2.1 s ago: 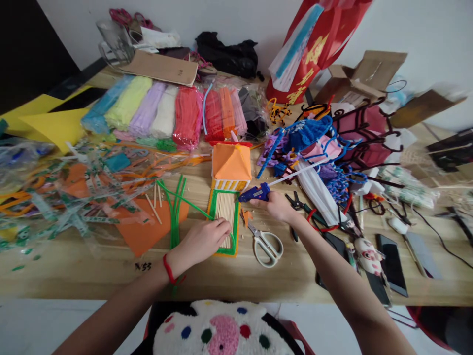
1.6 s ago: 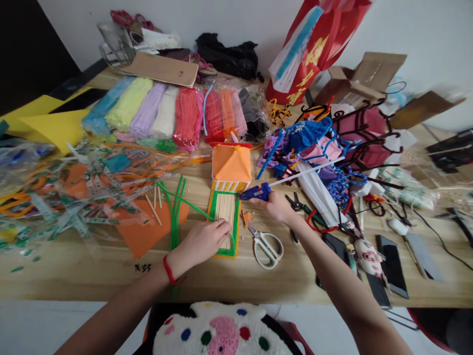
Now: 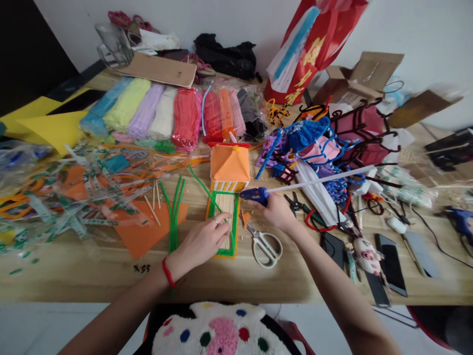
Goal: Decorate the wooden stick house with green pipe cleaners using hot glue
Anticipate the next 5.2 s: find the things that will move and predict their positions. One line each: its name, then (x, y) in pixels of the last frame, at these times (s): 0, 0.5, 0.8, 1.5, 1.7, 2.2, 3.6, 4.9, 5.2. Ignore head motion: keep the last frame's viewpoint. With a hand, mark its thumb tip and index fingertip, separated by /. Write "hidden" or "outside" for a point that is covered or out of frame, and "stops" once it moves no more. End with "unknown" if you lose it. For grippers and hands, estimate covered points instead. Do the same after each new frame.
blue hot glue gun: (258, 196) (279, 202) (271, 199) stops
green pipe cleaner: (211, 198) (214, 200) (216, 199) (219, 197) (218, 197) (220, 193) (224, 191) stops
left hand: (224, 233)/(226, 237) (222, 227)/(222, 228) (224, 211)/(222, 216) (228, 212)/(222, 217) (227, 211)/(222, 217) (232, 211)/(227, 216) (237, 210)/(233, 212) (231, 236)/(242, 223) (232, 233)/(238, 218)
right hand: (251, 201)/(257, 203) (275, 207)/(270, 209) (275, 210)/(277, 208) (236, 245)/(234, 247) (237, 247)/(233, 246) stops

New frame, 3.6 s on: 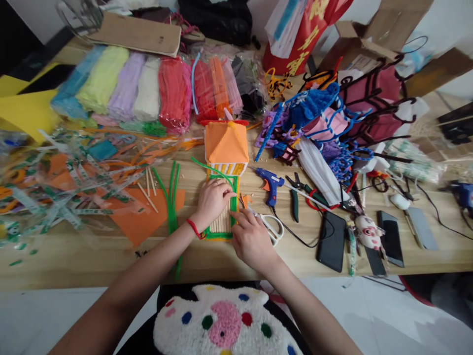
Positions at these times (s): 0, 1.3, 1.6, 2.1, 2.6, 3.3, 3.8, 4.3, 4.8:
left hand: (235, 193)/(231, 196) (230, 220)/(241, 206) (231, 217)/(236, 201) (231, 216)/(237, 201) (235, 214)/(238, 201) (232, 213)/(237, 201) (232, 213)/(237, 201) (235, 209)/(239, 200) (235, 207)/(239, 201)
right hand: (234, 236)/(231, 235) (236, 234)/(232, 232) (237, 234)/(231, 232) (237, 235)/(230, 233) (237, 189)/(234, 188) (230, 179)/(228, 179) stops

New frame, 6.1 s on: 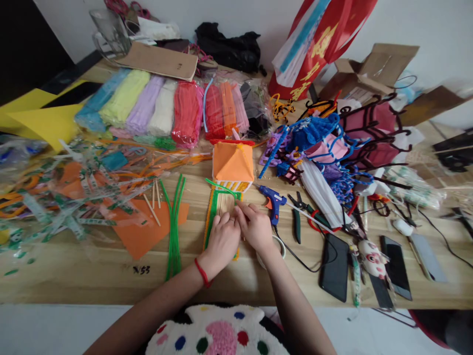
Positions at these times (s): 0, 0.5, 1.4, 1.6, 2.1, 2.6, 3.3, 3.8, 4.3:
green pipe cleaner: (227, 189) (227, 189) (226, 190) (226, 190) (232, 194) (231, 193) (233, 194) stops
left hand: (238, 227)/(239, 223) (236, 224)/(237, 225) (235, 220)/(238, 223) (235, 215)/(239, 217) (227, 197)/(230, 191) (219, 199)/(225, 192) (227, 198)/(229, 201) (232, 198)/(233, 198) (233, 199)/(235, 198)

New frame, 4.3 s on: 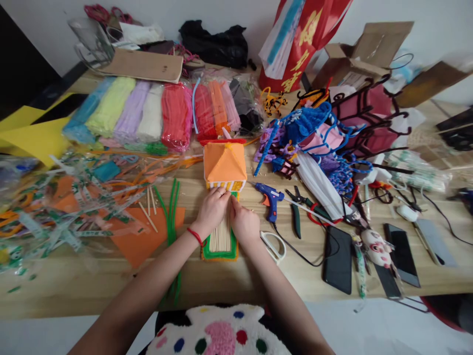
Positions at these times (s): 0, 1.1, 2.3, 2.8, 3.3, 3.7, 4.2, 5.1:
green pipe cleaner: (231, 194) (230, 193) (227, 193) (223, 195) (220, 201) stops
left hand: (228, 199)/(231, 198) (228, 202)/(230, 202) (224, 203)/(229, 199) (221, 204)/(225, 198) (223, 222)/(227, 219) (228, 220)/(228, 212) (229, 221)/(230, 224) (209, 211)/(211, 215)
right hand: (234, 207)/(234, 198) (233, 207)/(234, 198) (232, 208)/(233, 197) (235, 207)/(232, 199) (242, 199)/(234, 194) (239, 207)/(233, 208) (234, 221)/(235, 230) (230, 230)/(227, 224)

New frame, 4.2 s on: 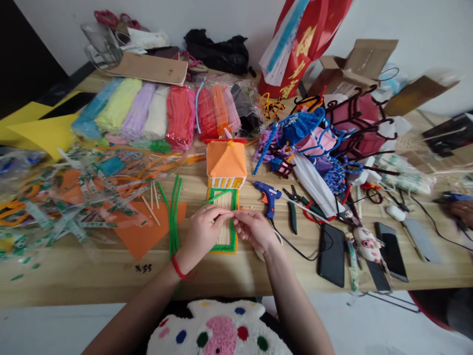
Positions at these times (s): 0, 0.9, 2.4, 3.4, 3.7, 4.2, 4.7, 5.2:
left hand: (230, 213)/(230, 216) (211, 204)/(212, 209) (188, 195)/(184, 206) (223, 211)/(226, 211) (203, 210)/(208, 213) (204, 219)/(198, 235) (208, 230)/(198, 248) (209, 232)/(204, 244)
right hand: (234, 212)/(235, 222) (231, 221)/(228, 216) (241, 214)/(240, 218) (262, 213)/(265, 219) (266, 209)/(269, 228) (236, 241)/(238, 240) (234, 246)/(237, 246) (236, 248)/(235, 248)

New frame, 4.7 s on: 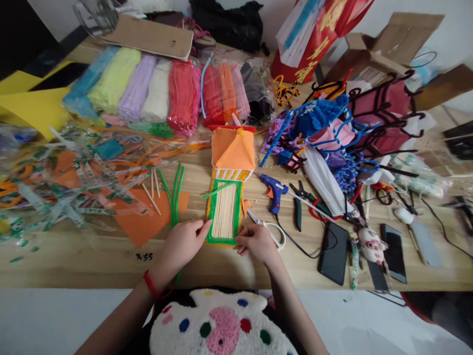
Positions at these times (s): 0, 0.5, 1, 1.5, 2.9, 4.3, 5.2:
blue hot glue gun: (275, 188) (275, 188) (275, 188) (275, 188) (275, 188) (278, 188) (266, 201)
green pipe cleaner: (220, 189) (220, 189) (220, 189) (220, 189) (217, 189) (217, 190) (230, 192)
left hand: (211, 223)/(199, 240) (212, 225)/(205, 237) (206, 221)/(209, 210) (212, 211)/(210, 200) (214, 204)/(208, 203) (208, 201)/(203, 205) (229, 213)/(233, 208)
right hand: (236, 240)/(239, 241) (238, 242)/(238, 243) (236, 221)/(242, 228) (235, 215)/(240, 222) (233, 219)/(242, 231) (273, 191)/(280, 198) (258, 205)/(257, 209)

